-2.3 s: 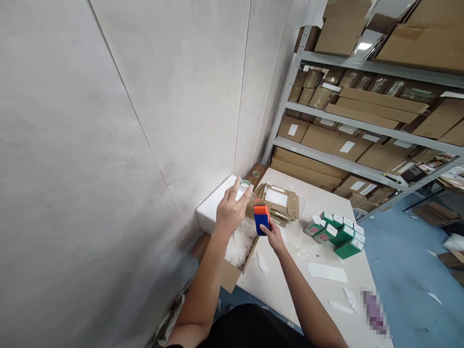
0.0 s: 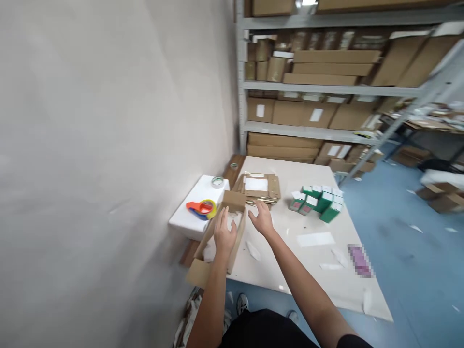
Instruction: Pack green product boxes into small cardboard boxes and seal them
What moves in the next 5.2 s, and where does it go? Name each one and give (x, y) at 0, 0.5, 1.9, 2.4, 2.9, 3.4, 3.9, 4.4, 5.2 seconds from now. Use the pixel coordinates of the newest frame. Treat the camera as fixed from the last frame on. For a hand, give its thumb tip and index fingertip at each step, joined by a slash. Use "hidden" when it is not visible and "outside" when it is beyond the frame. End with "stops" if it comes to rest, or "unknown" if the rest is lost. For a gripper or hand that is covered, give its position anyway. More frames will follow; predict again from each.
green product box with white top: (307, 205) (307, 205) (315, 204) (314, 205) (312, 214) (295, 232) (288, 237) (285, 240) (285, 241)
left hand: (232, 220)/(227, 206) (322, 219)/(319, 205) (312, 208)/(316, 203) (311, 204)/(310, 199) (311, 214)/(308, 210) (292, 232)/(291, 228) (284, 237)/(284, 238) (280, 231)/(281, 230) (283, 244)/(285, 231)
right hand: (250, 211)/(250, 200) (343, 230)/(343, 220) (319, 204)/(319, 203) (318, 205)/(318, 205) (323, 215)/(320, 213) (303, 234)/(301, 230) (293, 238)/(292, 232) (289, 247)/(289, 238) (293, 248)/(290, 237)

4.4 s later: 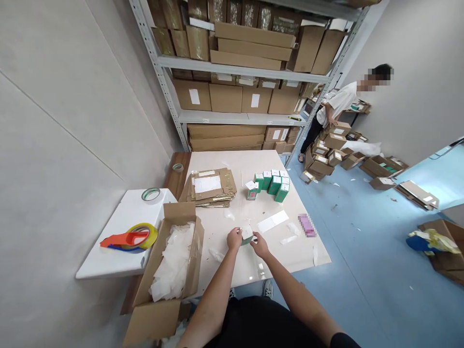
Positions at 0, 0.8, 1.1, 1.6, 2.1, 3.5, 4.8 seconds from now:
left hand: (240, 229)/(241, 228) (245, 241)/(245, 227) (244, 236)/(245, 229) (244, 240)/(245, 230) (246, 235)/(245, 233) (245, 243)/(244, 227) (246, 242)/(247, 227)
right hand: (251, 242)/(250, 232) (255, 241)/(250, 232) (255, 245)/(251, 231) (253, 244)/(250, 230) (252, 246)/(251, 230) (256, 232)/(256, 228) (246, 238)/(247, 232)

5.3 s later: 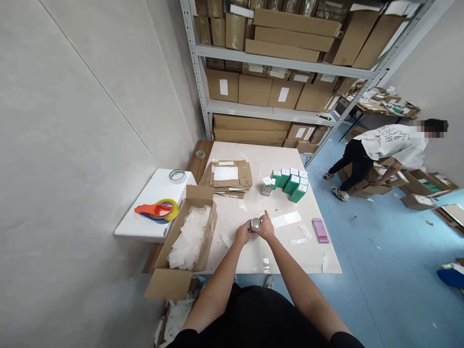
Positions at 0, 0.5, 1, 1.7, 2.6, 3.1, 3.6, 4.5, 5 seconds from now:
pale blue tumbler with metal rim: (256, 224) (269, 199) (271, 201) (280, 191) (276, 184) (274, 186) (277, 190) (255, 209) (256, 213)
left hand: (255, 235)/(253, 220) (256, 237)/(250, 214) (281, 199)/(266, 175) (289, 184)/(264, 160) (285, 179)/(260, 155) (282, 182)/(261, 157) (284, 184)/(264, 162) (256, 203)/(253, 193) (256, 213)/(254, 203)
right hand: (254, 228)/(258, 221) (272, 191)/(274, 183) (275, 192)/(278, 174) (280, 209)/(282, 179) (275, 204)/(286, 174) (272, 205)/(287, 175) (275, 206)/(284, 178) (256, 227)/(262, 215) (266, 222)/(262, 227)

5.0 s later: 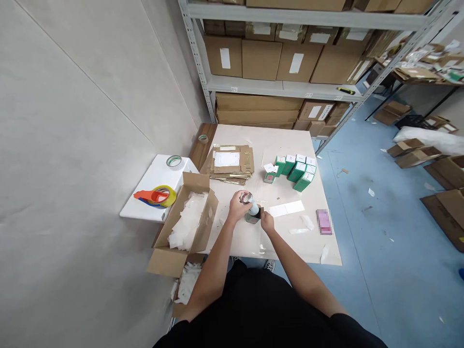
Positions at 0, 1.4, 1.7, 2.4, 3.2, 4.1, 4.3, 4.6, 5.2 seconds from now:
green product box with white top: (254, 216) (252, 216) (251, 215) (249, 215) (251, 212) (252, 215) (251, 213) (242, 202) (237, 198)
pale blue tumbler with metal rim: (249, 204) (251, 213) (250, 212) hidden hidden hidden hidden hidden hidden
left hand: (249, 204)/(248, 193) (252, 220)/(255, 215) (251, 218)/(251, 214) unknown
right hand: (263, 212)/(259, 216) (258, 215)/(254, 219) (258, 215)/(254, 220) (253, 221)/(252, 213) (257, 227)/(253, 214) (255, 224)/(255, 212) (254, 225)/(254, 212) (245, 211)/(244, 199) (239, 207)/(237, 197)

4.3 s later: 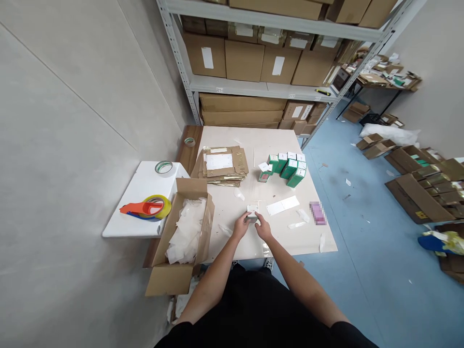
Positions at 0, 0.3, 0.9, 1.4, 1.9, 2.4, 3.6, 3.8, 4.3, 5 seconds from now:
orange and blue tape dispenser with yellow tape: (146, 208) (146, 208) (146, 208) (146, 208) (151, 214) (147, 204) (261, 200) (277, 202) (300, 210) (300, 226)
green product box with white top: (252, 214) (242, 204) (235, 201) stops
left hand: (249, 220)/(252, 213) (240, 207)/(242, 200) (235, 209)/(234, 199) (213, 220)/(206, 207) (162, 242)/(157, 231) (170, 239)/(164, 225) (230, 202)/(232, 195) (249, 201)/(250, 197) (276, 204)/(276, 206) (288, 238)/(279, 228)
right hand: (257, 225)/(255, 212) (246, 212)/(244, 200) (240, 209)/(236, 199) (235, 217)/(231, 209) (158, 224)/(155, 216) (149, 217)/(149, 211) (262, 214)/(265, 207) (280, 215)/(282, 210) (304, 223)/(304, 219) (300, 233)/(301, 231)

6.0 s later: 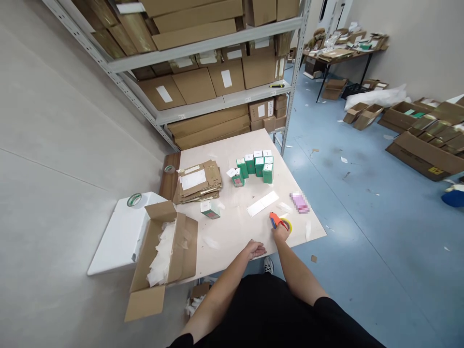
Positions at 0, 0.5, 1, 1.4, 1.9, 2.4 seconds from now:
right hand: (273, 228)/(277, 226) (272, 208)/(272, 205) (240, 196)/(240, 191) (212, 187)/(211, 181) (204, 185)/(202, 183) (208, 194)/(205, 189)

